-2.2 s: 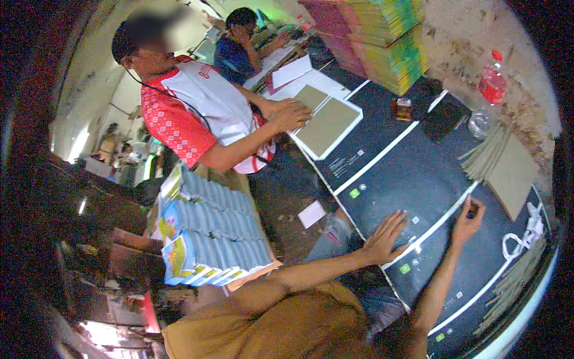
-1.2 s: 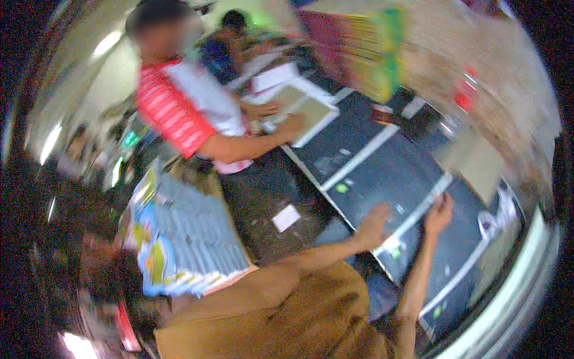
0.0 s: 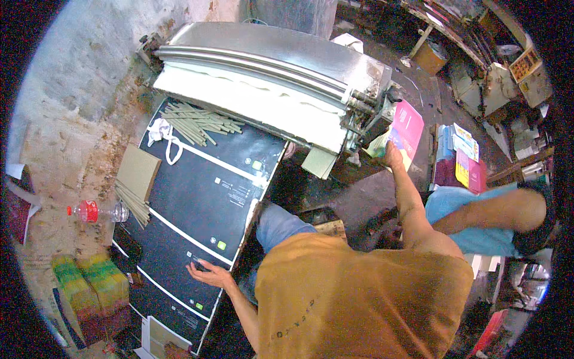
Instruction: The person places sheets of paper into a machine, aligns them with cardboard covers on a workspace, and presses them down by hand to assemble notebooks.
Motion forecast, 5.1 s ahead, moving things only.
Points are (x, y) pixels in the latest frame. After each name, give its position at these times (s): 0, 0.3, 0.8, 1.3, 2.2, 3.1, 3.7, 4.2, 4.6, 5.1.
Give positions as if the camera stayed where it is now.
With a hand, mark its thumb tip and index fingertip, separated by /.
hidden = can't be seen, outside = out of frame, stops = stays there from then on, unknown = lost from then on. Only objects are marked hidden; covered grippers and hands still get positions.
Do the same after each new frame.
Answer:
colorful cover sheet with white back: (401, 135) (400, 140) (402, 136) (395, 141) (299, 7) (289, 51) (276, 57) (235, 125) (134, 205) (202, 233)
left hand: (203, 259)/(194, 261) (200, 261)/(193, 263) (200, 261)/(193, 263) (200, 262)/(192, 265) (203, 262)/(195, 266) (254, 81)/(252, 86) (251, 84)/(254, 97) (191, 181)/(197, 183) (135, 268)/(127, 268) (210, 289)/(198, 282)
right hand: (378, 159)/(392, 142) (383, 157)/(383, 147) (396, 142)/(396, 143) (371, 164)/(383, 149) (315, 25)/(302, 13) (275, 58)/(266, 43) (256, 38)/(247, 33) (181, 92)/(173, 96) (167, 130)/(148, 133) (261, 199)/(238, 196)

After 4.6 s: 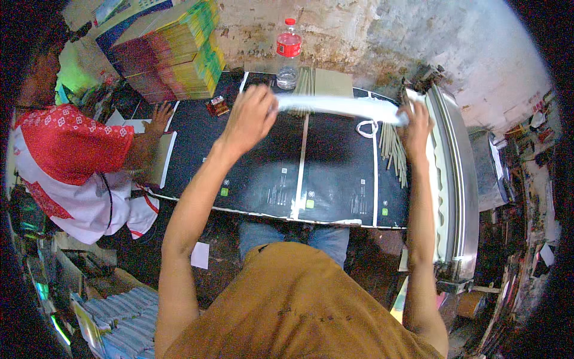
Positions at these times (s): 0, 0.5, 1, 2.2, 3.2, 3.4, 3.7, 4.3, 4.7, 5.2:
colorful cover sheet with white back: (336, 106) (312, 173) (320, 171) stops
grey cardboard cover board: (334, 83) (334, 83) (334, 83) (352, 160) (286, 173) (285, 173) (284, 173) (284, 172) (286, 172) (290, 170)
left hand: (275, 117)/(275, 108) (257, 200)/(259, 185) (328, 111)/(324, 100) (342, 115)/(342, 102) (269, 181)/(260, 172) (268, 180)/(259, 171) (266, 180)/(255, 172) (262, 180)/(254, 174) (262, 180)/(253, 173) (296, 178)/(292, 160)
right hand: (404, 127)/(402, 112) (359, 225)/(358, 204) (365, 289)/(378, 275) (358, 189)/(364, 186) (303, 186)/(314, 178) (301, 186)/(314, 178) (300, 187)/(312, 176) (299, 187)/(312, 175) (297, 187)/(310, 175) (330, 198)/(340, 176)

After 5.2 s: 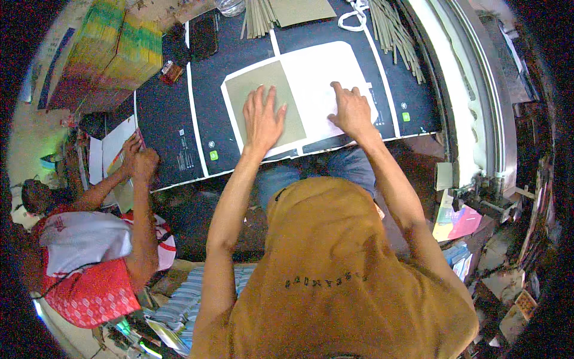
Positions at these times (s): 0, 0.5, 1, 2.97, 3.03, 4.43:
thin cardboard spine strip: hidden hidden hidden (242, 27) (237, 29) (298, 98)
left hand: (281, 108)/(269, 90) (287, 110)/(274, 92) (286, 110)/(274, 92) (238, 46)/(234, 46) (232, 48)/(230, 48) (303, 101)/(291, 75)
right hand: (331, 115)/(333, 86) (341, 120)/(343, 88) (340, 121)/(343, 88) (370, 162)/(384, 144) (368, 151)/(381, 132) (310, 123)/(310, 127)

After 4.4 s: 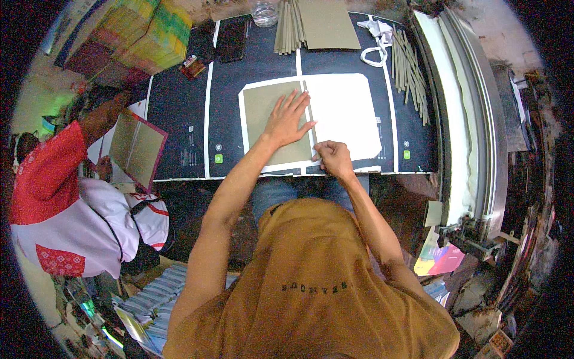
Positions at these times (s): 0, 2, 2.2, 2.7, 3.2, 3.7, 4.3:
thin cardboard spine strip: hidden hidden (276, 59) (317, 134) (310, 119) stops
left hand: (314, 123)/(308, 97) (267, 46)/(266, 46) (269, 67)/(268, 66) (286, 85)/(280, 75) (312, 114)/(307, 90) stops
right hand: (317, 145)/(315, 149) (402, 82)/(418, 76) (357, 94)/(367, 72) (319, 146)/(319, 153) (312, 126)/(309, 135) (314, 146)/(313, 154) (332, 171)/(335, 172)

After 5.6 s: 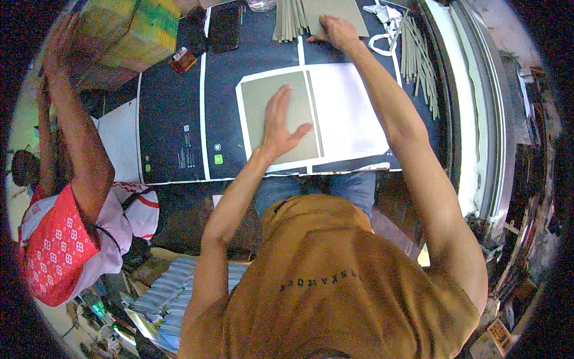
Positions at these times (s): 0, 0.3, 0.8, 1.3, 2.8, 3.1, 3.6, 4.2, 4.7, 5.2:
grey cardboard cover board: (336, 17) (334, 15) (370, 80) (354, 104) (348, 108) stops
left hand: (313, 126)/(290, 88) (285, 81)/(253, 56) (343, 68)/(337, 63) (326, 133)/(317, 97) (328, 141)/(321, 104) (327, 140)/(322, 104) (325, 141)/(320, 105) (322, 139)/(320, 104) (321, 139)/(319, 104) (319, 133)/(313, 100)
right hand: (309, 38)/(322, 18) (337, 3)/outside (401, 94)/(416, 79) (382, 105)/(388, 98) (377, 108)/(384, 106) (367, 109)/(380, 94) (334, 110)/(350, 87) unknown

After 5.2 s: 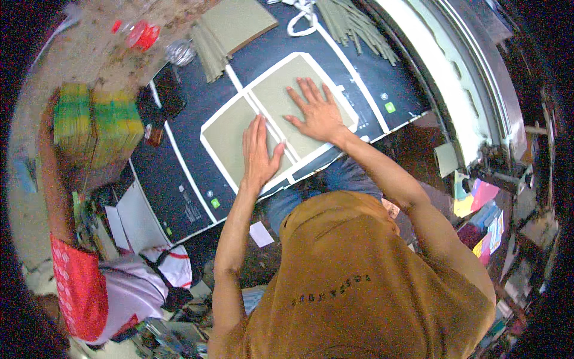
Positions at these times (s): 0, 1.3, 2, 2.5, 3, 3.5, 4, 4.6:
colorful cover sheet with white back: (274, 128) (274, 128) (274, 128) (274, 128) (282, 140) (230, 157) (198, 182) (157, 212)
grey cardboard cover board: (240, 146) (240, 146) (240, 146) (240, 146) (256, 173) (199, 176) (178, 196) (142, 217)
grey cardboard cover board: (298, 102) (298, 102) (298, 102) (298, 102) (305, 102) (256, 138) (214, 167) (172, 200)
thin cardboard spine strip: (270, 126) (270, 126) (270, 126) (270, 126) (292, 148) (225, 158) (192, 183) (151, 206)
left hand: (285, 144)/(263, 117) (294, 147)/(267, 118) (286, 136)/(257, 100) (246, 153)/(209, 139) (242, 214)/(264, 198) (183, 205)/(178, 197) (146, 210)/(133, 207) (160, 222)/(132, 228)
right hand: (288, 116)/(291, 87) (283, 113)/(273, 93) (284, 114)/(275, 94) (272, 107)/(270, 85) (218, 141)/(217, 131) (378, 204)/(382, 192) (453, 189)/(471, 184) (446, 188)/(468, 176)

